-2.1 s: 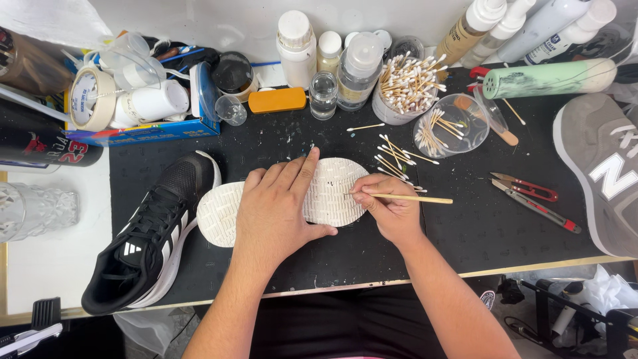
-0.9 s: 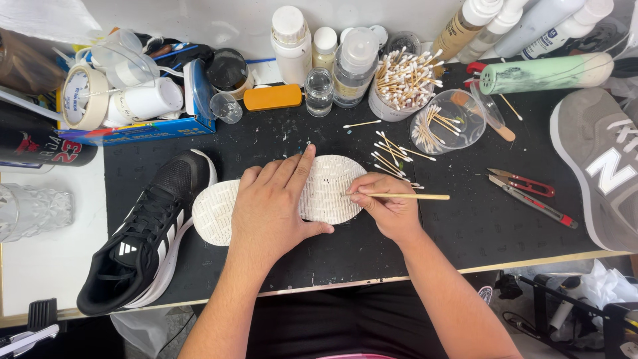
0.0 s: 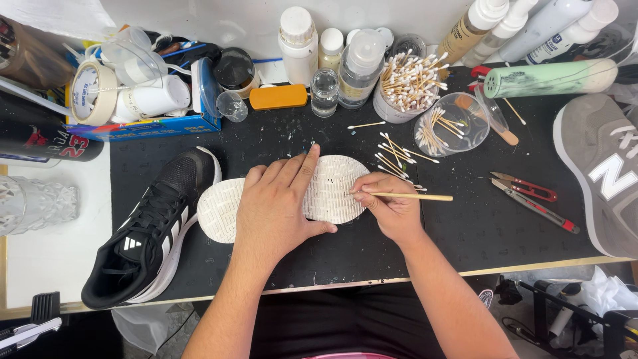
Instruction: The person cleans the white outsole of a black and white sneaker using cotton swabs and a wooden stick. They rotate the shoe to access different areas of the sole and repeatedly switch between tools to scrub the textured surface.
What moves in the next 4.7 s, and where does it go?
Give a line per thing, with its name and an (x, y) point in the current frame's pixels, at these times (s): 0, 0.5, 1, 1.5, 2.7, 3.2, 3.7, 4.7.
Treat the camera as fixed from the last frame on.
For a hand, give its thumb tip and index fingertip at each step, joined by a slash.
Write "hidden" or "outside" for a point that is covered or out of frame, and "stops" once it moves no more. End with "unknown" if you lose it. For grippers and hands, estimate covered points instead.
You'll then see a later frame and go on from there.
wooden stick with metal tip: (400, 195) (400, 195) (399, 197) (401, 198) (387, 178) (385, 186) (385, 193) (385, 187)
right hand: (360, 197)/(362, 189) (359, 199)/(362, 192) (359, 200)/(362, 193) (359, 199)/(363, 192) (347, 185)/(353, 178) stops

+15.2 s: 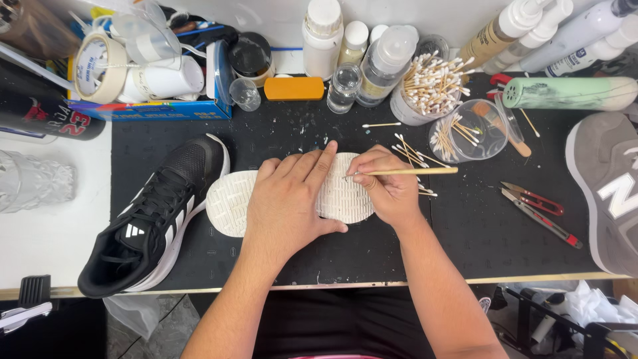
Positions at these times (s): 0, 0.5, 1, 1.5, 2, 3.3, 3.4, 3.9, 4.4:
wooden stick with metal tip: (402, 173) (400, 173) (407, 170) (419, 167) (422, 161) (414, 176) stops
left hand: (340, 236)/(331, 141) (340, 236)/(331, 141) (356, 204)/(352, 172) (347, 195)/(335, 185) (357, 219)/(352, 195) (351, 234)/(345, 140) stops
right hand: (352, 178)/(360, 173) (351, 180)/(359, 173) (359, 185)/(366, 172) (375, 172)/(383, 168) (378, 168)/(387, 163) (365, 182)/(370, 174) stops

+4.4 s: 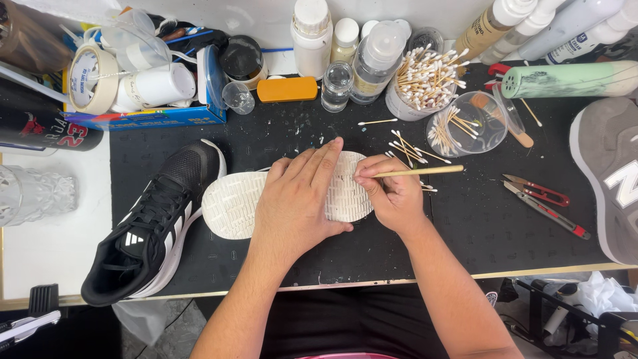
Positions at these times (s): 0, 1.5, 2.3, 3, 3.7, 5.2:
black and white sneaker with white outsole: (291, 194) (292, 195) (280, 197) (277, 192) stops
wooden stick with metal tip: (410, 173) (414, 189) (414, 175) (368, 191) (340, 186) (337, 192)
left hand: (347, 235)/(336, 138) (348, 235)/(336, 138) (272, 240)/(230, 170) (259, 232)/(212, 182) stops
right hand: (359, 179)/(366, 172) (364, 195)/(369, 190) (369, 188)/(375, 181) (319, 198)/(318, 191) (300, 192)/(295, 185) (297, 197)/(293, 193)

